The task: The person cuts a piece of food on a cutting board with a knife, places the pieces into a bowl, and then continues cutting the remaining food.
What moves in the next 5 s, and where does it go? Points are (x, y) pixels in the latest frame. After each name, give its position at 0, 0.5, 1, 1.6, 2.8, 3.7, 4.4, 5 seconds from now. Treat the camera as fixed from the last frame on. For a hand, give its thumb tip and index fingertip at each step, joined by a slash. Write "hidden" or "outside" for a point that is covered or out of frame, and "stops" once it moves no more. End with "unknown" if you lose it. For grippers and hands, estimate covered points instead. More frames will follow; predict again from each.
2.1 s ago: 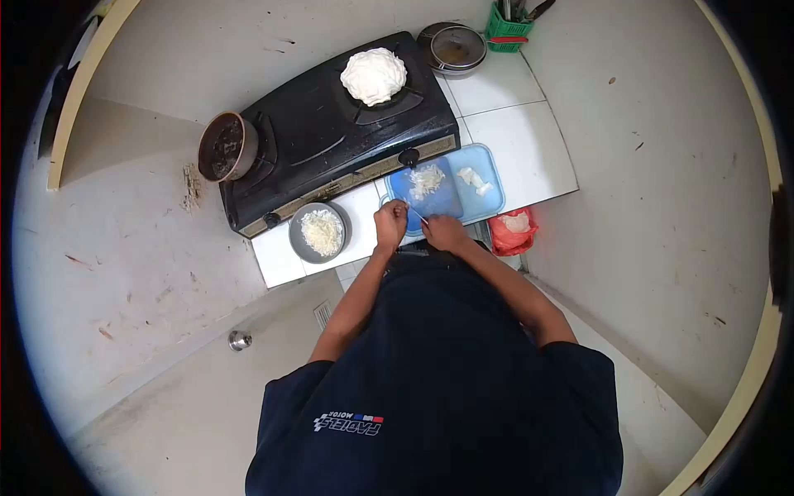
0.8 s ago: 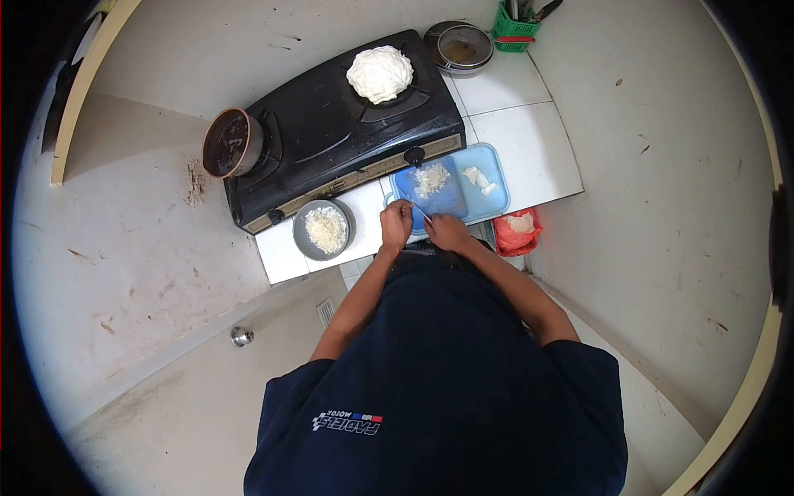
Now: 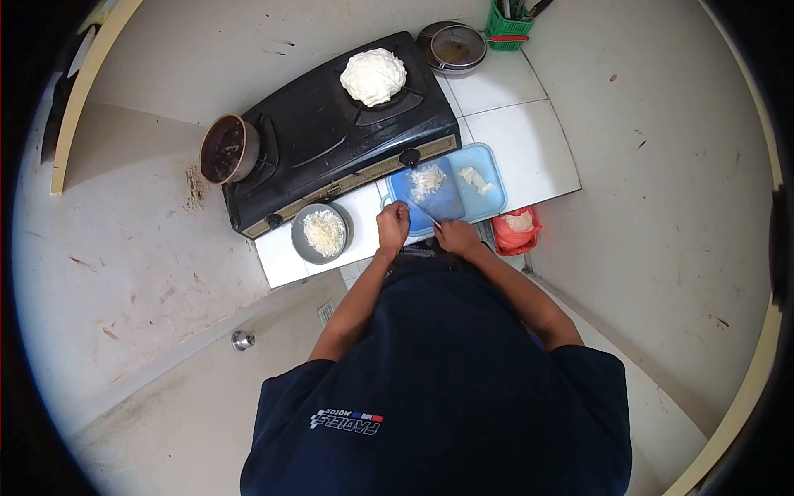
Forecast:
kitchen knife: (428, 216) (425, 219) (422, 218) (421, 216) (430, 211) (430, 208) (434, 196) (444, 192)
left hand: (404, 208)/(405, 208) (405, 207)/(406, 206) (405, 206)/(406, 207) (405, 208)/(407, 208) (410, 212)/(411, 199) (407, 218)/(409, 204) (395, 224)/(399, 213) (420, 213)/(443, 187)
right hand: (433, 230)/(446, 231) (429, 232)/(442, 235) (425, 229)/(438, 232) (424, 226)/(436, 228) (437, 225)/(448, 224) (437, 221)/(448, 219) (438, 209)/(450, 211) (453, 211)/(463, 206)

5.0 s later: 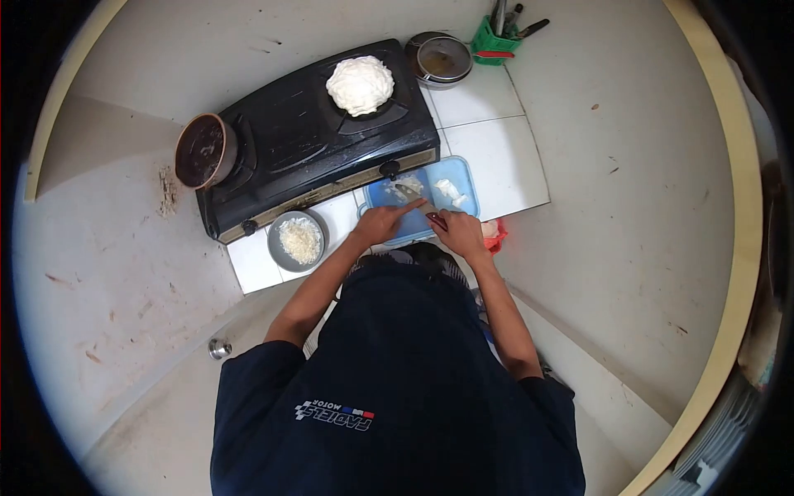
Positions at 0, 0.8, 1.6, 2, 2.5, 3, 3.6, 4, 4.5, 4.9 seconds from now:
kitchen knife: (423, 206) (467, 236) (476, 256) (476, 255) (450, 241) (422, 229) (410, 232) stops
white food piece: (452, 192) (452, 192) (456, 199) (453, 198) (411, 221) (402, 221) (395, 218) stops
left hand: (399, 225)/(423, 201) (444, 205)/(452, 195) (449, 199)/(465, 194) (449, 200)/(456, 199) (405, 222)/(410, 216) (398, 227)/(400, 215) (394, 225)/(394, 215) stops
right hand: (432, 224)/(441, 220) (461, 263)/(466, 272) (472, 276)/(475, 284) (469, 276)/(472, 284) (449, 263)/(455, 271) (426, 251)/(434, 258) (419, 250)/(425, 249) stops

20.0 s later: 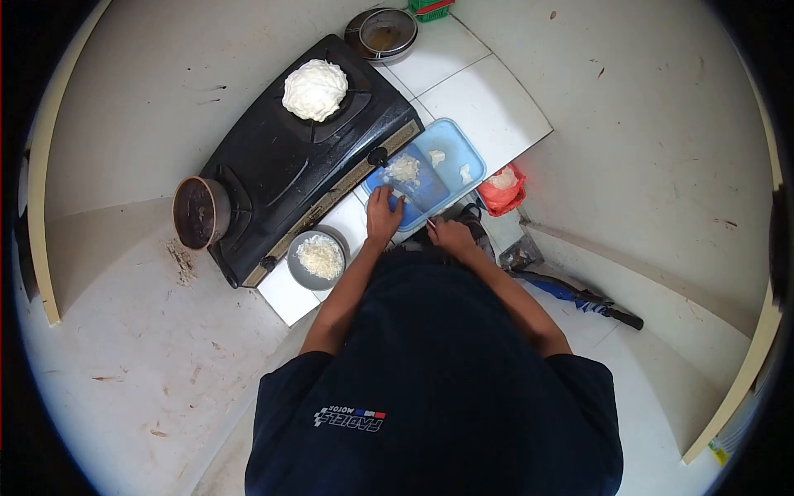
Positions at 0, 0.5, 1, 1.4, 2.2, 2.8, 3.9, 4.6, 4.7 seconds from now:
white food piece: (399, 195) (398, 195) (398, 202) (405, 207) (405, 206) (405, 205) (404, 206) (409, 211) (408, 212)
left hand: (401, 200)/(393, 193) (400, 200)/(392, 192) (396, 203)/(388, 204) (404, 209)/(401, 201) (405, 208)/(399, 198) (405, 208)/(399, 199) (404, 204)/(399, 202) (407, 216)/(408, 206) (408, 217)/(411, 208)

